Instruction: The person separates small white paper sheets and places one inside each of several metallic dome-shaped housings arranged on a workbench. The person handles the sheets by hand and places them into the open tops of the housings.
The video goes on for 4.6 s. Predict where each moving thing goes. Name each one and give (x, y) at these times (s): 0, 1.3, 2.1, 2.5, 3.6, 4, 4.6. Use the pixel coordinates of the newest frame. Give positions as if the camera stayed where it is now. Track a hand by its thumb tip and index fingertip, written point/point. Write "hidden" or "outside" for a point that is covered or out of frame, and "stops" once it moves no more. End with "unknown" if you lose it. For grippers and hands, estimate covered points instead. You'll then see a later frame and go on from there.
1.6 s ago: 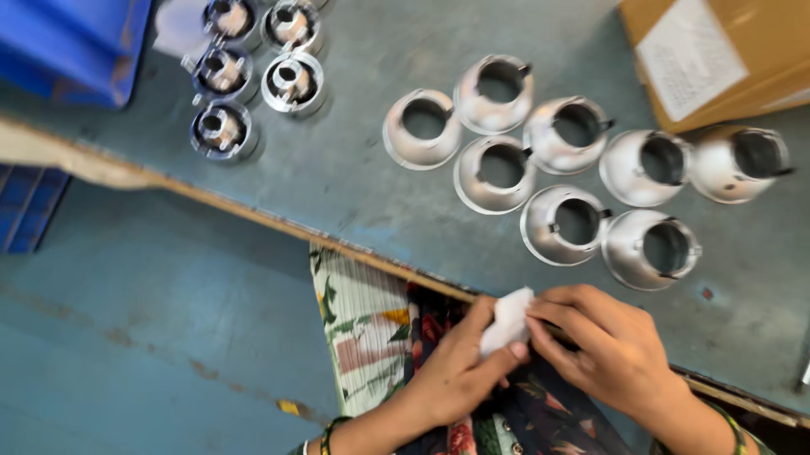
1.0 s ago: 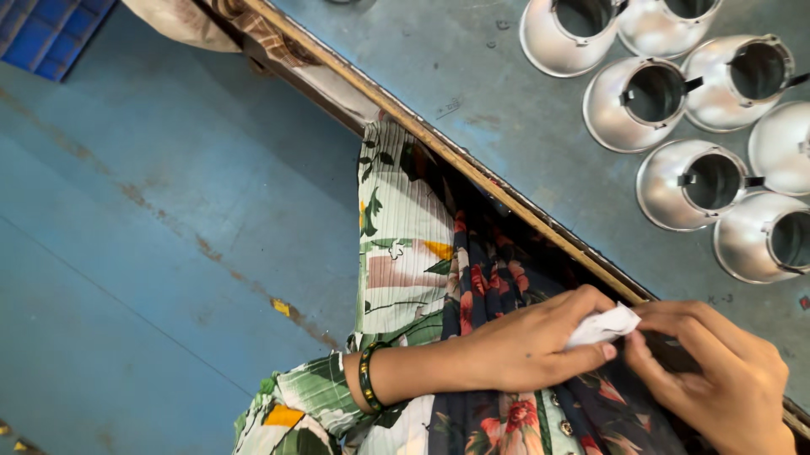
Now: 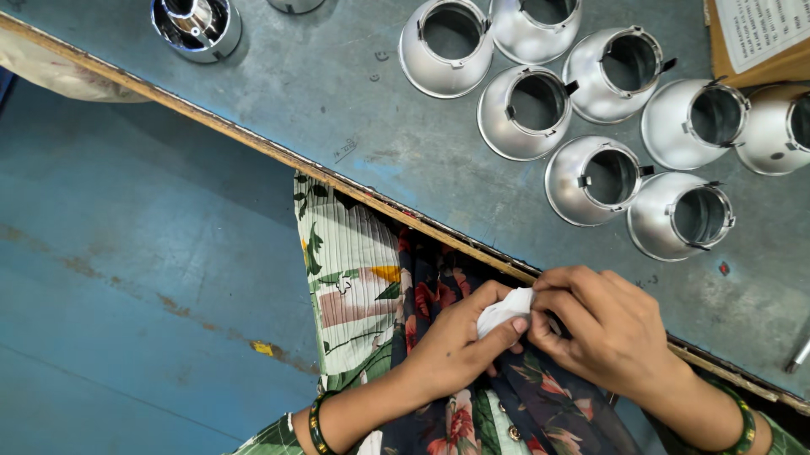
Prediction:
stack of white paper sheets: (505, 312) (499, 324) (500, 322) (505, 322) (432, 295) (396, 268) (455, 268)
left hand: (523, 324)/(526, 309) (516, 326)/(522, 313) (517, 329)/(507, 328) (519, 328)/(512, 317) (404, 276)/(459, 271) (361, 250)/(423, 237) (446, 279)/(465, 250)
right hand: (535, 309)/(544, 301) (532, 326)/(540, 313) (525, 313)/(534, 308) (531, 310)/(542, 308) (440, 197)/(442, 187) (391, 137)/(393, 105) (482, 316)/(507, 241)

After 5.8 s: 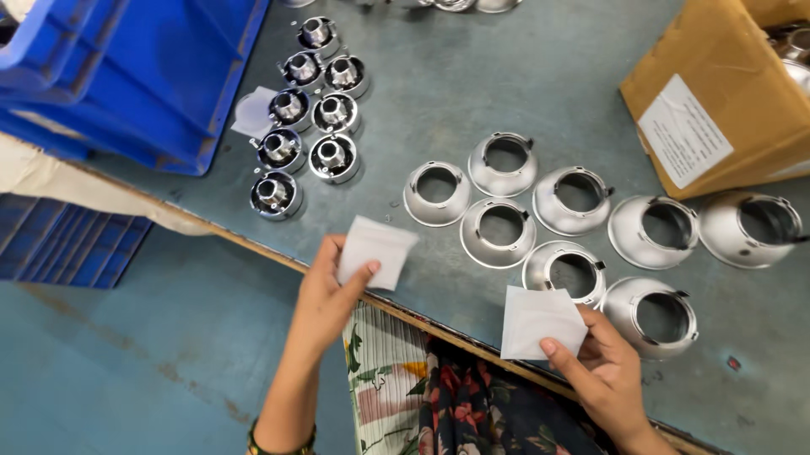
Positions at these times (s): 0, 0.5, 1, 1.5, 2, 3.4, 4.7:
stack of white paper sheets: (542, 324) (530, 332) (516, 325) (505, 328) (343, 199) (369, 183) (369, 183)
small stack of white paper sheets: (376, 253) (368, 177) (362, 186) (362, 186) (362, 186) hidden hidden
single white paper sheet: hidden hidden hidden hidden (549, 316) (516, 339) (532, 338)
left hand: (376, 262)/(365, 243) (363, 188)/(334, 158) (452, 292)/(441, 243) (510, 353)/(505, 300) (354, 214)/(328, 175) (481, 347)/(469, 318) (444, 316)/(440, 313)
right hand: (548, 348)/(550, 313) (536, 355)/(540, 326) (536, 354)/(555, 307) (548, 350)/(560, 325) (565, 336)/(562, 311) (547, 354)/(547, 334) (571, 342)/(572, 332)

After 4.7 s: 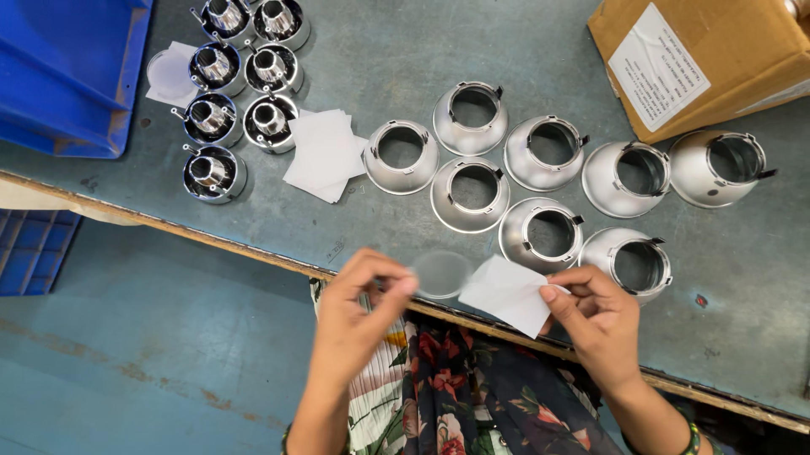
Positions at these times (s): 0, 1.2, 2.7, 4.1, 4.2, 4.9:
stack of white paper sheets: (324, 153) (324, 153) (323, 147) (468, 277) (477, 284) (462, 289)
single white paper sheet: (509, 294) (395, 82) stops
left hand: (424, 286)/(420, 283) (375, 77)/(352, 46) (351, 173)/(321, 114) (456, 280)/(451, 233) (463, 282)/(454, 233) (432, 252)/(466, 237)
right hand: (547, 295)/(547, 285) (515, 315)/(510, 293) (508, 317)/(503, 308) (493, 330)/(510, 303) (505, 321)/(515, 305) (522, 273)/(525, 262)

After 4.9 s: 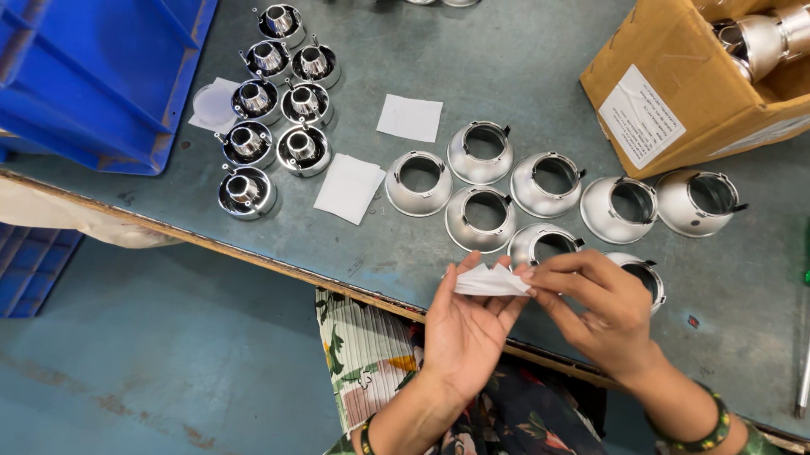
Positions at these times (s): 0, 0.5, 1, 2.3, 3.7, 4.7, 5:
stack of white paper sheets: (491, 281) (483, 299) (478, 289) (482, 300) (491, 282) (488, 297) (486, 299)
crumpled bunch of white paper sheets: hidden hidden hidden hidden (561, 219) (580, 229) (548, 211)
left hand: (446, 268)/(476, 256) (428, 272)/(463, 256) (428, 258)/(478, 241) (439, 262)/(470, 240) (446, 254)/(471, 225) stops
right hand: (531, 287)/(534, 275) (511, 286)/(508, 266) (511, 270)/(503, 258) (517, 255)/(511, 248) (599, 181)/(593, 178) (531, 239)/(540, 227) (544, 219)/(555, 208)

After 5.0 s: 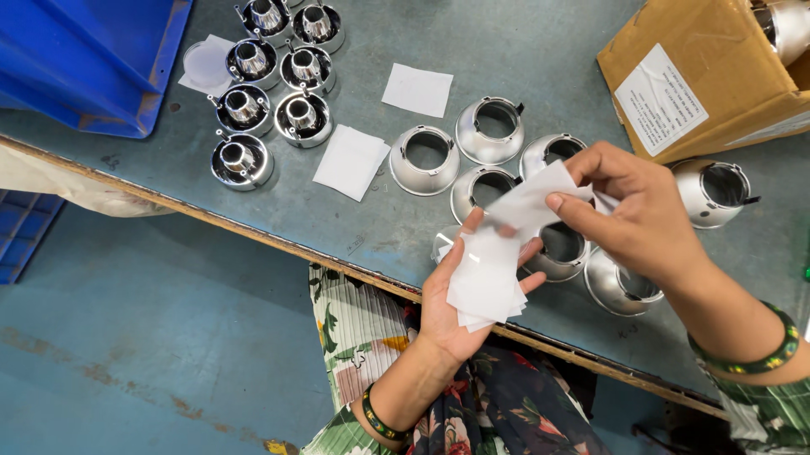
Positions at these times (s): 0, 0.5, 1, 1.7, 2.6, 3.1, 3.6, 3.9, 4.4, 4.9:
stack of white paper sheets: (485, 283) (489, 287) (506, 305) (481, 282) (445, 258) (484, 272) (484, 266) (495, 257) (501, 242) (509, 249)
translucent plastic disc: hidden (530, 240) (515, 242) (501, 185) (429, 72) stops
crumpled bunch of white paper sheets: (557, 196) (570, 233) (570, 234) (563, 172) (505, 181) (548, 294) (536, 291) (562, 278) (572, 251) (581, 242)
left hand: (454, 237)/(481, 206) (471, 248)/(500, 217) (483, 258)/(538, 251) (466, 241)/(512, 232) (423, 218)/(450, 207) (443, 240)/(460, 240) (441, 246)/(468, 241) (438, 240)/(472, 229) (445, 239)/(473, 220) (446, 235)/(471, 211)
right hand: (553, 204)/(564, 193) (543, 242)/(534, 219) (533, 237)/(532, 235) (520, 179)/(524, 172) (498, 150)/(485, 146) (507, 305)/(510, 253) (519, 278)/(518, 262) (532, 263)/(528, 241) (536, 243)/(528, 227) (540, 226)/(539, 210)

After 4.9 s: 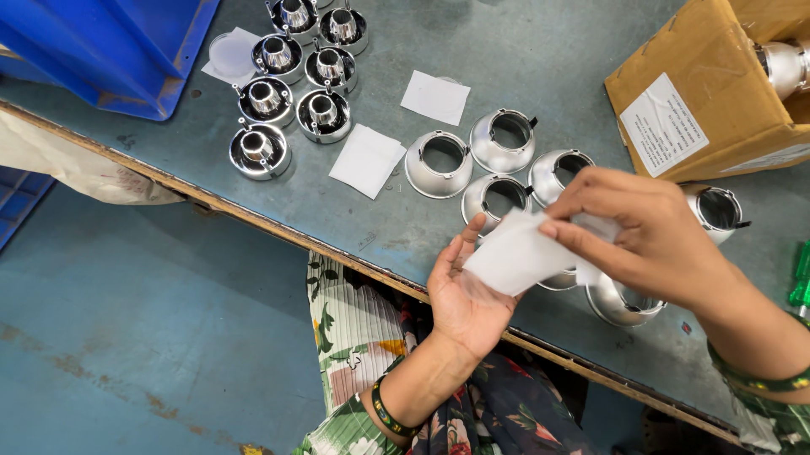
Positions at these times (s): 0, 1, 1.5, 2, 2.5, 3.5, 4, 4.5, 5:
stack of white paper sheets: (519, 254) (520, 242) (516, 249) (520, 249) (524, 259) (521, 248) (519, 262) (507, 253) (490, 247)
crumpled bunch of white paper sheets: (592, 249) (580, 233) (588, 254) (579, 262) (582, 299) (600, 254) (581, 282) (618, 262) (533, 296)
left hand: (456, 238)/(480, 217) (479, 248)/(500, 223) (478, 244)/(508, 228) (489, 252)/(498, 238) (484, 247)/(491, 243) (493, 270)/(492, 269) (504, 277)/(500, 274) (486, 263)/(488, 254) (474, 255)/(484, 237)
right hand: (554, 232)/(552, 217) (542, 225)/(547, 211) (543, 243)/(556, 240) (549, 235)/(536, 226) (550, 266)/(542, 254) (603, 237)/(587, 235) (553, 283)/(556, 273) (644, 250)/(630, 236) (503, 283)/(513, 275)

